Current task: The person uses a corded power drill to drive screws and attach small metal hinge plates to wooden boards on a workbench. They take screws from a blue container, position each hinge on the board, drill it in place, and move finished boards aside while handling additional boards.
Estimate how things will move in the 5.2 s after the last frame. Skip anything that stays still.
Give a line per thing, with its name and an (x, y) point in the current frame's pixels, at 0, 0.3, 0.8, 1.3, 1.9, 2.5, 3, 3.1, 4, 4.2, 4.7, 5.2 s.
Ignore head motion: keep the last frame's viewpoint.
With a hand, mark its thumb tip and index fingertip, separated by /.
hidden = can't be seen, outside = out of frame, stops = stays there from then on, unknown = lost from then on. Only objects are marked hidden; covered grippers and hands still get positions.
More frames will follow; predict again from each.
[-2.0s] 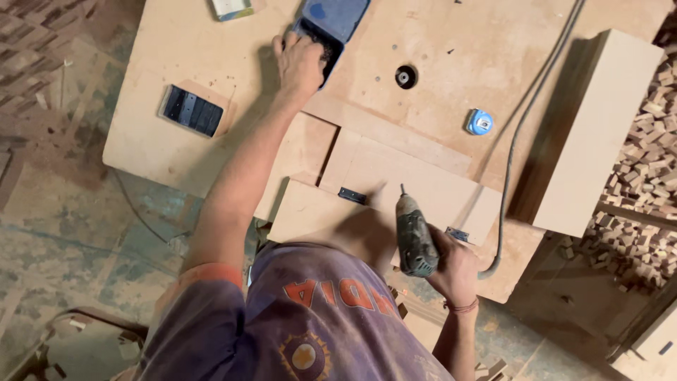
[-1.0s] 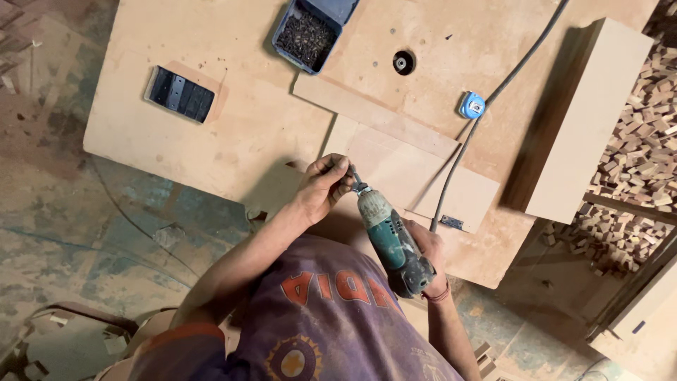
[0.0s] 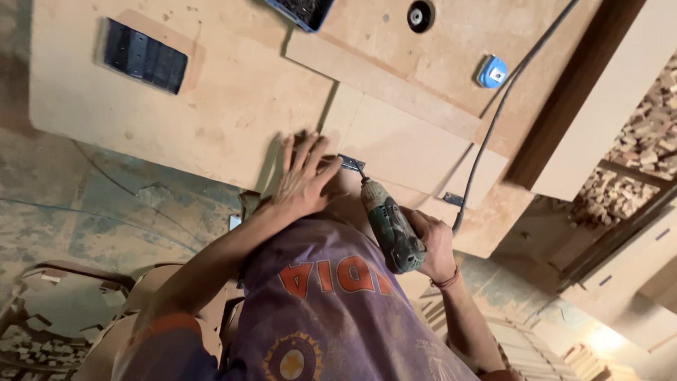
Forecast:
teal corded power drill: (394, 229) (390, 228) (390, 225) (388, 220) (391, 221) (398, 216) (395, 216) (396, 217) (397, 217) (396, 216) (403, 214) (403, 215)
left hand: (334, 193)/(336, 161) (330, 192)/(340, 166) (336, 193)/(342, 167) (324, 183)/(342, 166) (324, 183)/(343, 167) (350, 202)/(345, 169) (351, 205)/(346, 167) (350, 204)/(346, 167) (351, 201)/(347, 167) stops
right hand: (394, 237)/(397, 209) (392, 237)/(394, 210) (389, 237)/(394, 208) (387, 237)/(393, 206) (391, 237)/(396, 209) (396, 235)/(401, 207) (395, 234)/(399, 207) (395, 234)/(398, 208) (397, 234)/(401, 208) (398, 235)/(415, 197) (411, 244)/(430, 198) (420, 248)/(433, 203)

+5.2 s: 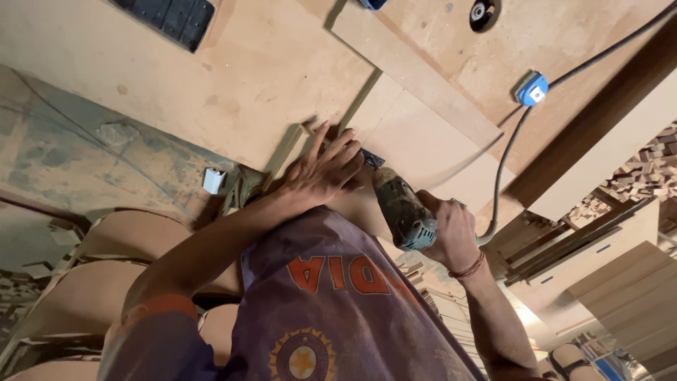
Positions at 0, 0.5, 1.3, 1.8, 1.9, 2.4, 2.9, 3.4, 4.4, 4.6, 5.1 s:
teal corded power drill: (404, 211) (404, 209) (437, 221) (422, 223) (423, 221) (418, 219) (414, 220) (406, 234) (390, 227) stops
small black screw: hidden hidden hidden hidden hidden hidden hidden (364, 132) (362, 157) stops
left hand: (359, 189)/(358, 159) (358, 189)/(358, 158) outside outside outside outside outside (356, 123)/(357, 122) (362, 165)/(365, 169) stops
right hand: (414, 245)/(438, 206) (410, 234)/(437, 196) (428, 229)/(440, 200) (408, 232)/(424, 202) (409, 230)/(425, 200) (407, 224)/(421, 198) (403, 225)/(418, 197) (398, 237)/(406, 206) (388, 235)/(395, 205) stops

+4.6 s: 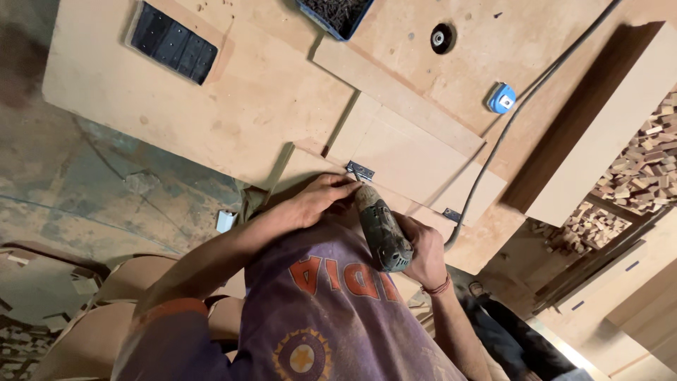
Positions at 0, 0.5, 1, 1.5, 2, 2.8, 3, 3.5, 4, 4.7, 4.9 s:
teal corded power drill: (383, 230) (383, 228) (385, 227) (386, 221) (375, 190) (374, 190) (390, 221) (496, 46) (503, 21) stops
short wooden board: (317, 182) (317, 182) (317, 182) (317, 182) (317, 182) (317, 182) (317, 182) (317, 182) (317, 182) (337, 192) (327, 185)
left hand: (357, 185)/(361, 188) (358, 185)/(363, 190) (358, 185)/(363, 189) (356, 182)/(356, 184) (411, 247)/(415, 228) (411, 247)/(411, 227) (395, 253)/(408, 218) (347, 191)/(352, 171) (345, 187)/(349, 167) (335, 181)/(348, 150) (321, 177)/(330, 149)
right hand: (384, 244)/(388, 214) (385, 243)/(389, 212) (384, 243)/(391, 211) (391, 246)/(411, 208) (392, 234)/(393, 207) (393, 232)/(391, 204) (397, 231)/(395, 196) (499, 76)/(512, 57) (463, 88)/(490, 67) (370, 210)/(384, 210) (362, 209)/(371, 206)

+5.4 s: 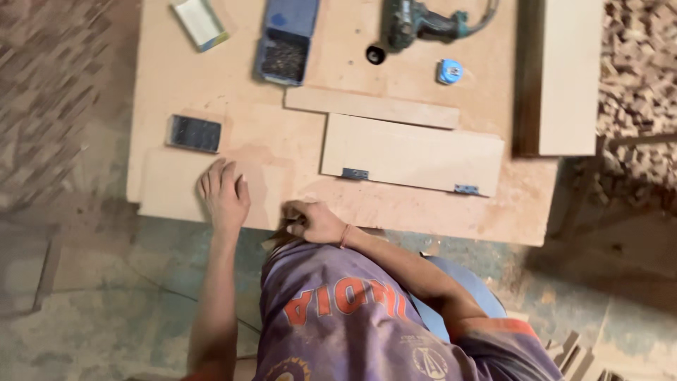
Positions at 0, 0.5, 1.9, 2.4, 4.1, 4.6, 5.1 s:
long wooden board with two hinges: (413, 155) (411, 158) (402, 186) (357, 225) (313, 332) (320, 326) (320, 326)
left hand: (245, 179)/(236, 163) (351, 184)/(356, 181) (309, 212)/(320, 188) (267, 249)/(287, 224) unknown
right hand: (296, 227)/(291, 210) (384, 165)/(385, 158) (354, 230)/(364, 237) (322, 262)/(315, 272) (306, 335)/(301, 322) (314, 302)/(308, 299) (306, 283)/(305, 284)

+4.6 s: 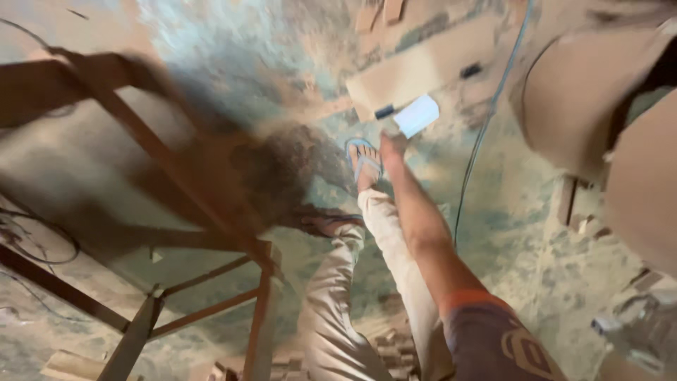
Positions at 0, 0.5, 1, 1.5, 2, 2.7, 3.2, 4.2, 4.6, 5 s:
right hand: (376, 110)/(381, 113) (308, 263)/(319, 243) unknown

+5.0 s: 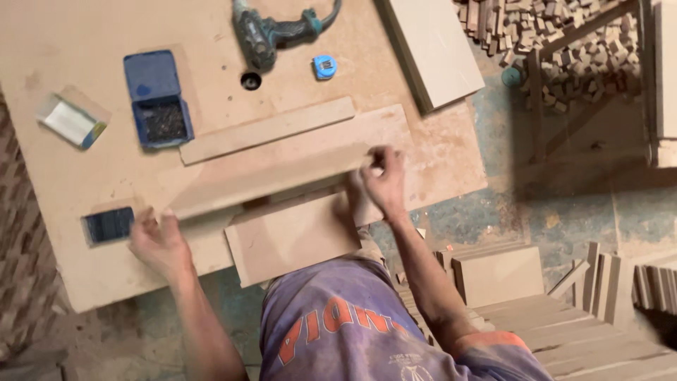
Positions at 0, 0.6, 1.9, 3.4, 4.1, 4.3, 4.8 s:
short wooden board: (294, 237) (294, 237) (323, 217) (306, 219) stops
small black metal hinge: hidden hidden hidden hidden (120, 208) (110, 209) (321, 168)
left hand: (173, 209)/(153, 206) (212, 227)/(181, 220) (315, 259)/(280, 224) (118, 206)/(116, 207) (124, 202)/(112, 202) (109, 199)/(102, 202) (320, 184)/(310, 159)
right hand: (365, 170)/(372, 154) (367, 176)/(375, 153) (377, 192)/(372, 164) (351, 177)/(346, 163) (351, 197)/(344, 186) (350, 187)/(342, 177) (320, 171)/(318, 157)

